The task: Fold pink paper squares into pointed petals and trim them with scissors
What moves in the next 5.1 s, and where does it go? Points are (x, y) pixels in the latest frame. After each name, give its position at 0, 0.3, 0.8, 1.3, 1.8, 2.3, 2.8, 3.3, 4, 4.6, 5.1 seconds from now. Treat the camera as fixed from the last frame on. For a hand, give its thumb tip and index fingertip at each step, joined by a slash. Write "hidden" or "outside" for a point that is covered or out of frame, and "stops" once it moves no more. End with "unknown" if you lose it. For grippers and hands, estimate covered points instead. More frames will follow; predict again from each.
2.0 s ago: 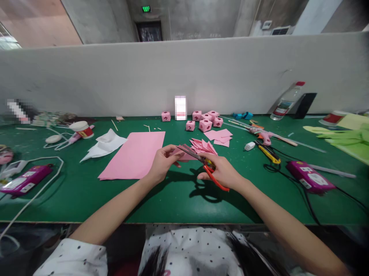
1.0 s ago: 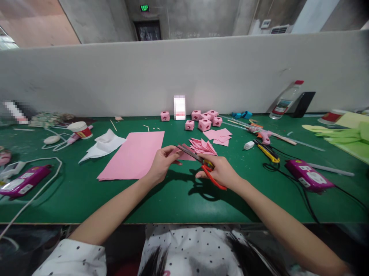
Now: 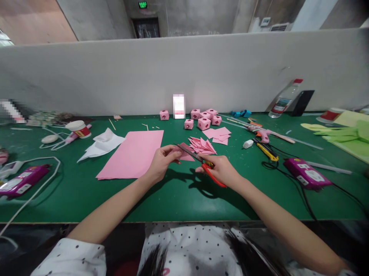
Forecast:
scissors with red and yellow handles: (202, 162) (203, 162) (223, 150) (227, 153) stops
folded pink paper square: (183, 155) (183, 154) (181, 152) (181, 161) (181, 162) (186, 157) (181, 154) (181, 154) (184, 154) (182, 152) (179, 154)
left hand: (182, 153)/(182, 151) (183, 152)/(183, 152) (179, 148)/(181, 148) (178, 145)/(187, 144) (178, 153)/(182, 141) (180, 152)/(175, 135) (181, 151)/(179, 144) (180, 150)/(180, 148) (188, 160)/(189, 157) (186, 155)/(186, 153) (176, 146)/(177, 157)
right hand: (196, 171)/(195, 158) (195, 170)/(195, 160) (224, 154)/(226, 146) (211, 149)/(210, 152) (179, 159)/(178, 166) (185, 155)/(186, 152) (185, 157)/(186, 152) (190, 161)/(183, 155) (188, 156)/(189, 157) (188, 154)/(193, 158) (190, 152)/(188, 158)

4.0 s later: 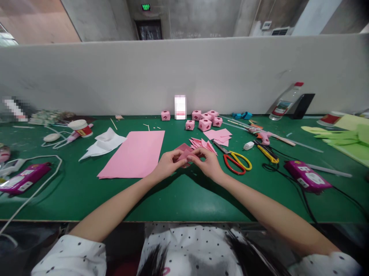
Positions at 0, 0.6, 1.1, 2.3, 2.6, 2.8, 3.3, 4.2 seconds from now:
scissors with red and yellow handles: (228, 154) (228, 154) (228, 154) (228, 154) (228, 154) (228, 154) (228, 154) (230, 145)
folded pink paper square: (185, 155) (183, 152) (180, 154) (186, 160) (185, 153) (185, 152) (185, 151) (167, 142)
left hand: (190, 160)/(190, 158) (187, 156)/(188, 153) (178, 146)/(179, 158) (188, 158)/(188, 158) (182, 154)/(185, 155) (181, 153)/(185, 151) (188, 156)/(189, 155) (179, 146)/(182, 153)
right hand: (189, 156)/(190, 157) (189, 155)/(194, 159) (191, 153)/(189, 159) (192, 153)/(192, 157) (198, 143)/(192, 158) (189, 156)/(191, 160) (189, 157)/(191, 159) (232, 160)/(227, 143)

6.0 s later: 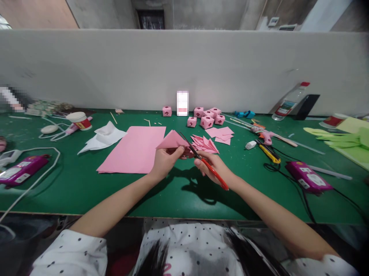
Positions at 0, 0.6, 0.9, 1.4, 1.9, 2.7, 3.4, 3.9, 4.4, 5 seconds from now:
scissors with red and yellow handles: (202, 159) (202, 159) (202, 160) (202, 160) (202, 160) (229, 147) (232, 150) stops
folded pink paper square: (172, 141) (172, 141) (172, 140) (172, 141) (172, 141) (174, 142) (194, 163) (192, 156) stops
left hand: (186, 146)/(187, 147) (186, 145)/(187, 145) (186, 145)/(188, 146) (186, 146)/(188, 147) (187, 146)/(188, 147) (187, 147)/(190, 149) (202, 176)/(203, 176) (194, 160)/(191, 146) (192, 155)/(193, 151) (194, 156)/(193, 158)
right hand: (193, 164)/(188, 156) (192, 163)/(191, 161) (192, 163)/(191, 162) (192, 164)/(190, 160) (191, 164)/(192, 163) (230, 151)/(229, 140) (201, 163)/(198, 162) (199, 157)/(199, 156) (202, 150)/(200, 158) (198, 161)/(194, 153)

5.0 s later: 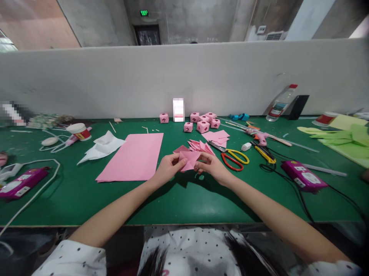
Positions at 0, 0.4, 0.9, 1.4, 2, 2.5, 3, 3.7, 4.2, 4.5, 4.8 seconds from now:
scissors with red and yellow handles: (225, 153) (225, 153) (225, 153) (225, 153) (225, 153) (224, 151) (226, 151) (206, 155) (204, 160) (202, 164) (202, 164)
folded pink paper square: (189, 159) (191, 161) (187, 165) (194, 162) (191, 162) (182, 153) (183, 153) (182, 154) (183, 154) stops
left hand: (189, 160)/(189, 162) (193, 166)/(196, 165) (193, 170)/(191, 174) (192, 163)/(191, 170) (191, 163)/(190, 166) (184, 154)/(182, 157) (183, 154)/(182, 158) (184, 154)/(182, 157) (185, 156)/(183, 158) stops
right hand: (193, 165)/(190, 157) (193, 163)/(194, 162) (191, 166)/(192, 166) (196, 159)/(198, 162) (195, 155)/(193, 159) (221, 156)/(227, 151) (231, 156)/(229, 147) (202, 157)/(197, 158) (198, 169)/(194, 156) (195, 171)/(194, 163) (194, 172)/(193, 165)

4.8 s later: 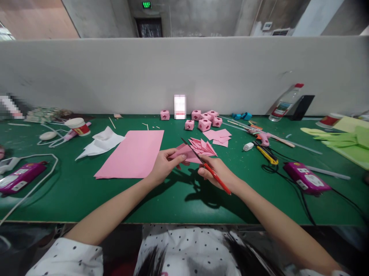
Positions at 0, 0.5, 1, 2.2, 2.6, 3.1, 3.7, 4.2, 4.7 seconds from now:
scissors with red and yellow handles: (204, 164) (204, 164) (204, 164) (204, 165) (203, 166) (202, 166) (201, 166) (201, 167) (217, 151)
right hand: (195, 171)/(194, 164) (195, 172)/(195, 166) (195, 171)/(197, 170) (195, 169)/(200, 172) (193, 172)/(197, 173) (192, 173)/(203, 174) (191, 173)/(198, 175) (190, 174)/(192, 172) (209, 152)/(214, 148)

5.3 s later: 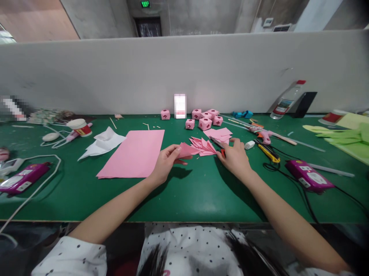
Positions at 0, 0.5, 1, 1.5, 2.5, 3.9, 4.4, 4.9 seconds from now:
folded pink paper square: (184, 151) (189, 160) (191, 159) (197, 158) (190, 160) (197, 150) (211, 142) (205, 146)
left hand: (181, 147)/(186, 150) (193, 161)/(192, 156) (187, 151)/(187, 160) (193, 165)/(196, 152) (194, 167)/(193, 159) (196, 167)/(194, 164) (182, 157)/(187, 153) (182, 159)/(187, 154)
right hand: (218, 150)/(220, 144) (197, 158)/(197, 160) (200, 156)/(199, 155) (203, 153)/(203, 152) (195, 163)/(196, 160) (206, 149)/(203, 153) (218, 140)/(218, 142) (205, 150)/(211, 150)

